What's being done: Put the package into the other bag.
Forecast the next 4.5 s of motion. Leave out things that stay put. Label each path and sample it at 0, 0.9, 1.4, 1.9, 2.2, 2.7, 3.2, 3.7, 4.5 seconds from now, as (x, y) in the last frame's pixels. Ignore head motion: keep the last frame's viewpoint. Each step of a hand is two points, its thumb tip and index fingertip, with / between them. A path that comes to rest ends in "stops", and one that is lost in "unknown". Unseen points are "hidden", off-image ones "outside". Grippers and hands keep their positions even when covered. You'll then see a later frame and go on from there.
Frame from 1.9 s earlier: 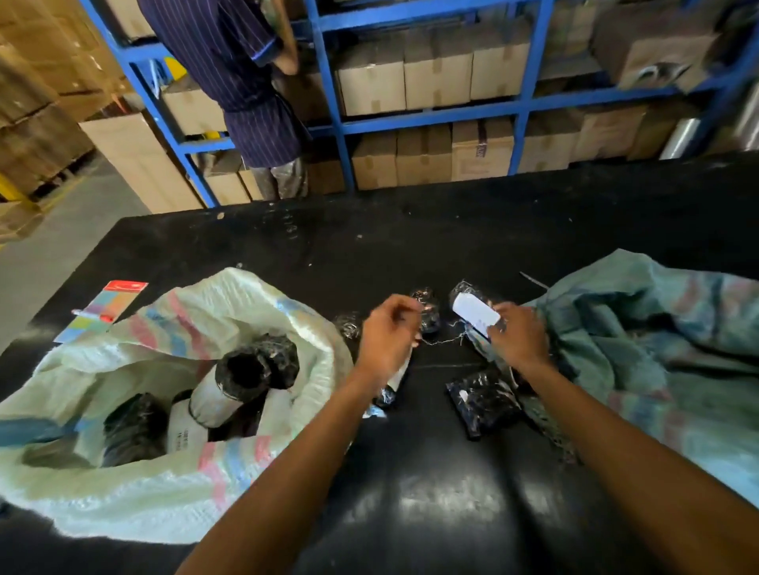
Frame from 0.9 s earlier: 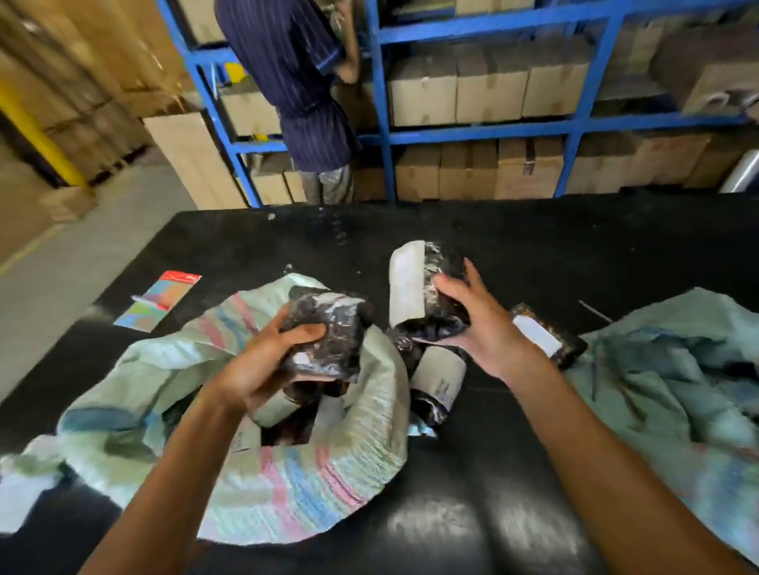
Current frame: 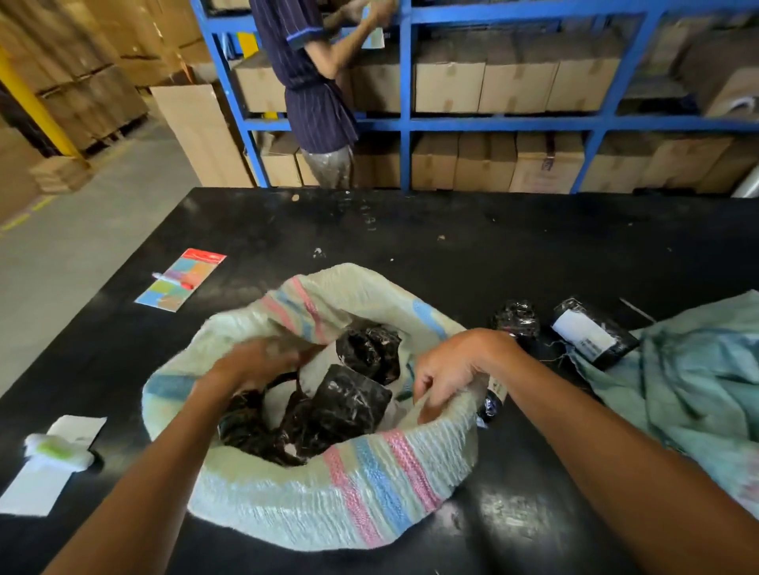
pale woven sack with pink and blue stripes: (314, 409) (331, 384) (315, 407) (315, 407) (315, 407) (318, 366) (312, 402) stops
cylindrical black package with white label: (493, 396) (486, 373) (513, 363) (397, 297) (370, 361) (380, 339) hidden hidden hidden
oblong black wrapped package: (462, 336) (462, 336) (486, 299) (321, 334) (296, 361) (298, 363) hidden hidden hidden
small round black wrapped package: (516, 320) (516, 320) (516, 320) (516, 320) (516, 320) (516, 320) (517, 323) (517, 327) (430, 315)
black wrapped package with white label: (592, 334) (592, 334) (592, 334) (592, 334) (592, 334) (592, 334) (592, 334) (579, 329) (508, 261)
left hand: (301, 352)/(284, 353) (470, 289)/(466, 287) (501, 319)/(485, 302) (305, 301)/(328, 324) (274, 329)/(275, 354) (261, 352)/(243, 320) (426, 267)/(420, 281) (528, 332)/(521, 287) (434, 310)/(436, 284)
right hand: (419, 415)/(425, 418) (464, 350)/(508, 335) (508, 343)/(528, 331) (404, 272)/(414, 258) (368, 317)/(389, 317) (419, 316)/(435, 264) (490, 284)/(479, 283) (565, 340)/(585, 299) (505, 251)/(509, 235)

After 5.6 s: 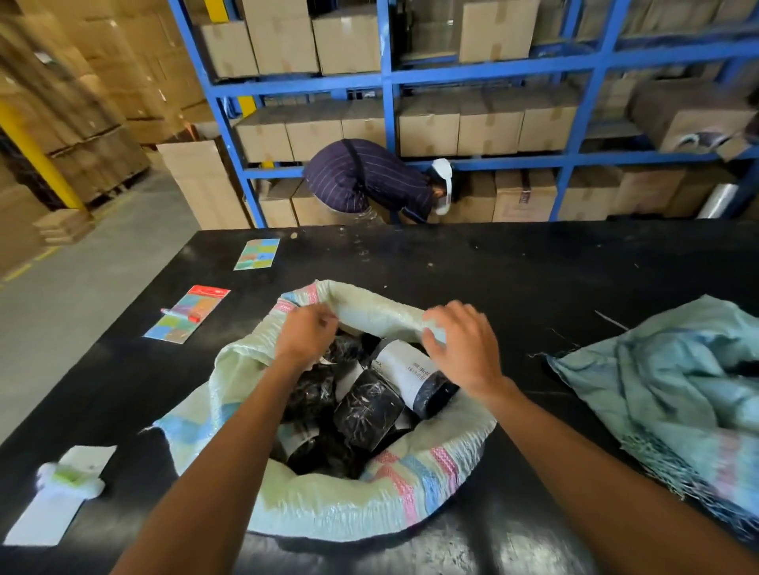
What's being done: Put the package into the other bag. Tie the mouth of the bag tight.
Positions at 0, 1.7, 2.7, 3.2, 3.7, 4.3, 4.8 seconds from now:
pale woven sack with pink and blue stripes: (332, 415) (436, 315) (446, 300) (455, 284) (449, 309) (439, 305) (433, 312)
left hand: (331, 319)/(336, 315) (417, 145)/(423, 124) (474, 109)/(477, 69) (507, 8)/outside (535, 185)/(497, 193) (527, 111)/(497, 146) (468, 187)/(495, 144)
right hand: (426, 330)/(428, 316) (487, 107)/(513, 82) (536, 87)/(530, 81) (541, 36)/(517, 56) (535, 51)/(512, 67) (520, 124)/(504, 140) (479, 189)/(466, 194)

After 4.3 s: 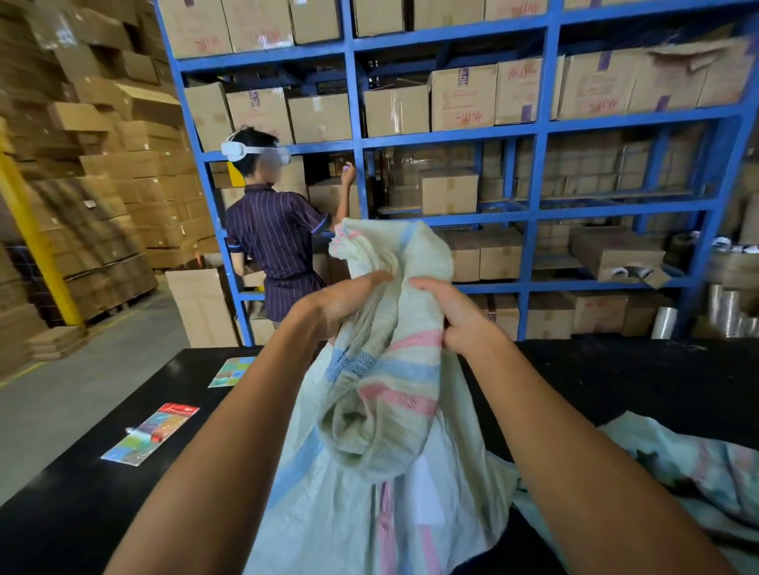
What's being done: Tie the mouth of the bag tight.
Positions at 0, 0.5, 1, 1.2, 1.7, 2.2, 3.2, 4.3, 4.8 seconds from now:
pale woven sack with pink and blue stripes: (385, 421) (383, 430) (388, 439) (381, 450) (375, 416) (378, 422) (370, 368) (388, 341) (388, 355)
left hand: (398, 279)/(394, 296) (372, 324)/(391, 295) (373, 348)/(389, 326) (326, 335)/(335, 316) (333, 241)/(329, 236) (379, 267)/(379, 273) (360, 156)/(353, 157) (384, 131)/(398, 140) (394, 183)/(373, 167)
right hand: (401, 284)/(401, 291) (380, 326)/(378, 328) (405, 308)/(413, 309) (419, 321)/(426, 329) (390, 222)/(384, 231) (399, 270)/(399, 272) (375, 143)/(374, 160) (445, 235)/(463, 247) (403, 201)/(393, 203)

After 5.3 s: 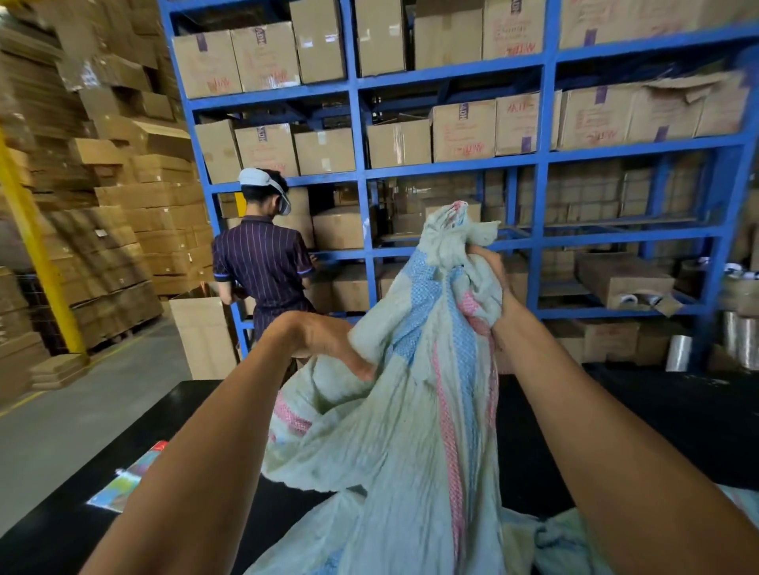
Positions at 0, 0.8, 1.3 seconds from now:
left hand: (368, 380)/(379, 366) (389, 254)/(400, 255) (381, 313)/(394, 311)
right hand: (454, 266)/(447, 265) (437, 294)/(430, 280) (453, 280)/(452, 272)

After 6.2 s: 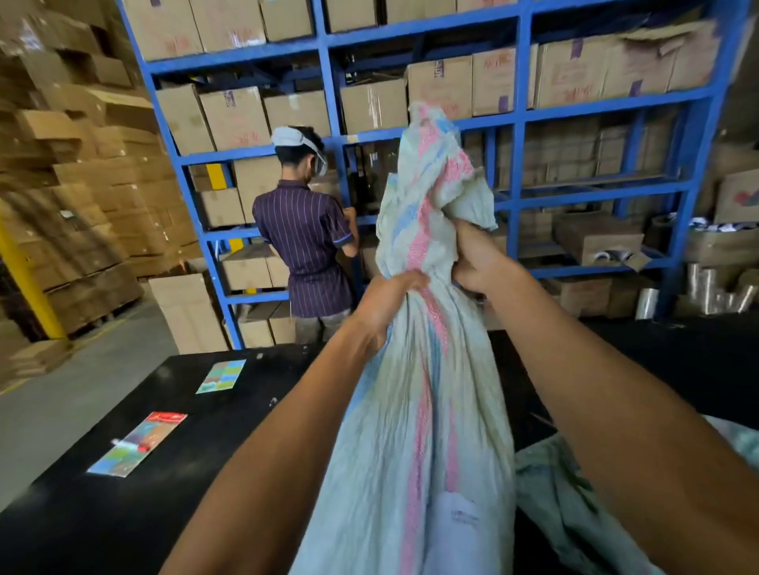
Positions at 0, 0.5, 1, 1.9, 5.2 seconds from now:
pale woven sack with pink and blue stripes: (421, 391) (440, 430) (486, 491) (595, 486) (575, 444)
left hand: (429, 283)/(432, 280) (465, 298)/(452, 296) (507, 446)/(500, 436) (696, 511)/(665, 485) (537, 343)/(547, 368)
right hand: (435, 206)/(424, 222) (434, 306)/(421, 308) (528, 319)/(506, 321) (654, 391)/(654, 399) (563, 369)/(552, 364)

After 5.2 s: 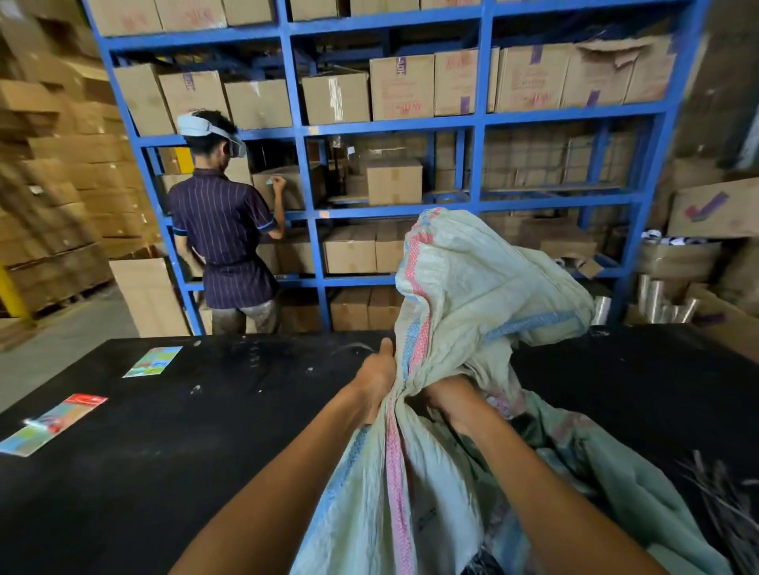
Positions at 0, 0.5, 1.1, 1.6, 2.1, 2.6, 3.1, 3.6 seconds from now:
pale woven sack with pink and blue stripes: (409, 439) (406, 455) (402, 434) (402, 438) (390, 460) (396, 455) (403, 442) (402, 441)
thin grey tie strip: (365, 347) (422, 347) (349, 351) (367, 348) (374, 348) (411, 355) (387, 346) (361, 338)
left hand: (388, 341)/(403, 365) (409, 349)/(414, 369) (373, 355)/(389, 368) (393, 359)/(413, 372) (377, 351)/(372, 374) (414, 348)/(418, 364) (396, 345)/(410, 362) (385, 350)/(411, 368)
right hand: (407, 367)/(407, 362) (427, 322)/(418, 337) (421, 365)/(420, 381) (412, 379)/(409, 383) (426, 367)/(410, 373) (428, 334)/(409, 335) (414, 344)/(411, 351) (392, 360)/(392, 359)

